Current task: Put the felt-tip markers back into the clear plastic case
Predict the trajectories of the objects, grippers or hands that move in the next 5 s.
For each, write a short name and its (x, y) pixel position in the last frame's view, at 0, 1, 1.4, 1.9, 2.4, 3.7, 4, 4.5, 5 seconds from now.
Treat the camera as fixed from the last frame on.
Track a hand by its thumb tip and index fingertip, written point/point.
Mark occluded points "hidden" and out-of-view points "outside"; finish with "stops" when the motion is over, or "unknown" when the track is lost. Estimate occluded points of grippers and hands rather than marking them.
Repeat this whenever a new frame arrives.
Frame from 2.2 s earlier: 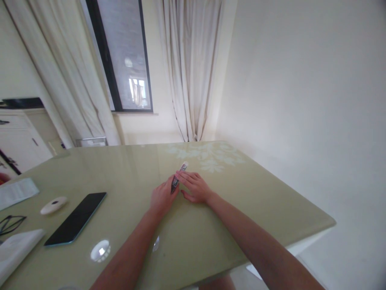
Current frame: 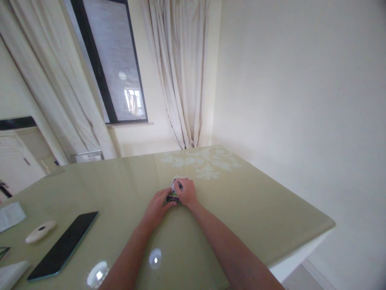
clear plastic marker case: (177, 192) (217, 175) (221, 176) (221, 176) (218, 173) (173, 195) (178, 193) (181, 191) (182, 192)
left hand: (173, 201)/(173, 189) (168, 193)/(165, 188) (164, 194)/(164, 199) (165, 198)/(159, 208) (161, 198)/(152, 205) (177, 207)/(175, 191) (175, 200)/(179, 189) (180, 204)/(185, 194) (177, 200)/(181, 194)
right hand: (176, 182)/(175, 184) (222, 178)/(215, 175) (194, 187)/(195, 186) (195, 186)/(199, 195) (214, 170)/(217, 174) (184, 191)/(180, 190) (187, 192)/(183, 182) (191, 188)/(185, 183) (192, 186)/(185, 184)

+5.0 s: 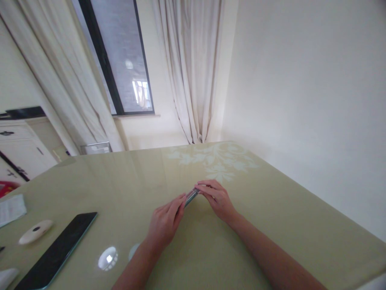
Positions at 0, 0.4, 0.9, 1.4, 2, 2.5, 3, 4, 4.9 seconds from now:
clear plastic marker case: (190, 198) (188, 199) (186, 202) (211, 201) (218, 203) (218, 203) (215, 204) stops
brown and blue marker pair: hidden hidden (172, 190) (189, 204) (195, 198) (199, 205) (205, 204) (166, 203) (166, 203)
red and magenta marker pair: hidden hidden (176, 196) (197, 203) hidden hidden (203, 197) (205, 206) (210, 204)
purple and black marker pair: hidden hidden (180, 202) (206, 203) hidden hidden (215, 209) stops
pink and light blue marker pair: hidden hidden (187, 204) (215, 201) (224, 200) (224, 200) hidden hidden hidden
yellow and green marker pair: hidden hidden (194, 203) (224, 200) (230, 201) (230, 201) (230, 201) (230, 201) hidden
orange marker: hidden hidden (198, 203) (229, 198) (235, 199) stops
dark green marker: hidden hidden (202, 202) (233, 198) (238, 199) stops
left hand: (184, 206)/(189, 199) (182, 203)/(187, 198) (166, 190)/(169, 186) (194, 219)/(193, 204) (203, 229)/(204, 213) (203, 226)/(201, 204) (203, 225)/(197, 197) (198, 220)/(199, 206) (187, 208)/(190, 201)
right hand: (202, 191)/(194, 187) (200, 188)/(199, 179) (207, 187)/(206, 177) (226, 183)/(221, 180) (196, 193)/(193, 195) (195, 190)/(193, 192) (205, 178)/(208, 188) (198, 195)/(198, 192) (208, 177)/(213, 189)

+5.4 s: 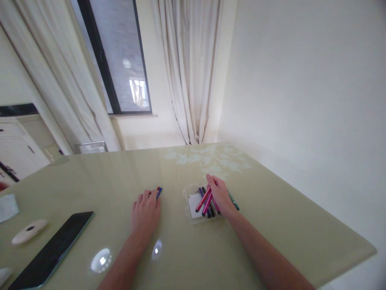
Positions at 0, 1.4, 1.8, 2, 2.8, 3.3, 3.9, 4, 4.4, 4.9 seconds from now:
brown and blue marker pair: (156, 196) (156, 195) (155, 194) (154, 195) (149, 202) stops
red and magenta marker pair: (205, 201) (167, 197) (161, 196) (160, 196) (154, 204) stops
left hand: (159, 197)/(159, 192) (164, 204)/(165, 199) (158, 201)/(157, 200) (156, 202)/(155, 201) (196, 224)/(197, 212) (196, 223)/(197, 212) (196, 224)/(196, 212) (196, 224)/(196, 212) (195, 223)/(196, 212) (197, 225)/(195, 215)
right hand: (207, 175)/(210, 187) (199, 190)/(199, 191) (198, 190)/(198, 190) (198, 190)/(198, 190) (196, 188)/(198, 191) (197, 187)/(199, 188) (196, 189)/(198, 189) (196, 188)/(198, 189) (203, 180)/(206, 185) (211, 173)/(215, 186)

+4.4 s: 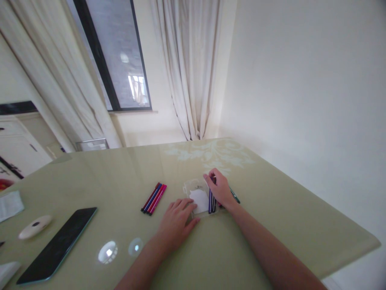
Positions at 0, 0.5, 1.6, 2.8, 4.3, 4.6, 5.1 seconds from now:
purple and black marker pair: (212, 197) (212, 195) (168, 196) (146, 204) stops
left hand: (198, 218)/(198, 207) (199, 219)/(198, 210) (168, 199)/(169, 193) (182, 202)/(181, 186) (199, 225)/(198, 204) stops
right hand: (204, 175)/(207, 180) (213, 168)/(217, 182) (211, 173)/(210, 178) (204, 179)/(207, 183) stops

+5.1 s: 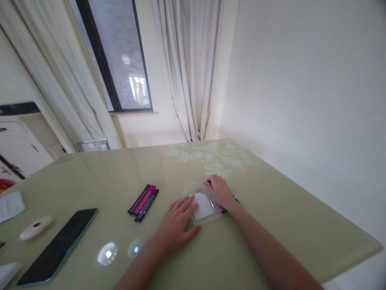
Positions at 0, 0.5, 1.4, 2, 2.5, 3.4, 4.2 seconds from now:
pink and light blue marker pair: (216, 197) (220, 198) (169, 190) (162, 195) (151, 206) stops
yellow and green marker pair: hidden hidden (222, 196) (222, 197) (224, 202) (202, 206) (170, 192)
left hand: (199, 227)/(199, 205) (198, 226)/(198, 204) (160, 203)/(171, 187) (157, 201)/(161, 193) (192, 216)/(194, 201) (199, 219)/(197, 195) (159, 203)/(166, 192)
right hand: (205, 181)/(206, 184) (209, 174)/(214, 183) (217, 170)/(212, 176) (213, 178)/(214, 185) (211, 180)/(213, 185) (209, 175)/(212, 188) (220, 170)/(217, 176)

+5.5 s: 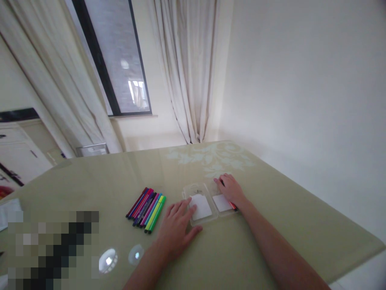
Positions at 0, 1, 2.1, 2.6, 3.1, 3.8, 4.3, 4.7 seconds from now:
clear plastic marker case: (210, 202) (210, 202) (236, 191) (245, 190) (235, 191) stops
yellow and green marker pair: (156, 213) (156, 213) (161, 201) (161, 202) (147, 215) stops
orange marker: (230, 201) (199, 206) (166, 203) (165, 202) (162, 207) (156, 214) stops
dark green marker: (230, 197) (202, 202) (167, 207) (165, 208) (174, 211) (183, 208) (178, 208) (180, 215)
left hand: (198, 225)/(197, 205) (191, 218)/(199, 200) (169, 205)/(156, 192) (166, 205)/(164, 196) (174, 209)/(173, 208) (186, 206)/(186, 205) (178, 208)/(181, 203) (184, 215)/(184, 214)
right hand: (215, 179)/(219, 185) (195, 188)/(198, 200) (232, 182)/(227, 178) (237, 180)/(234, 175) (217, 184)/(217, 183) (186, 200)/(184, 206) (191, 185)/(188, 185) (192, 186)/(187, 186)

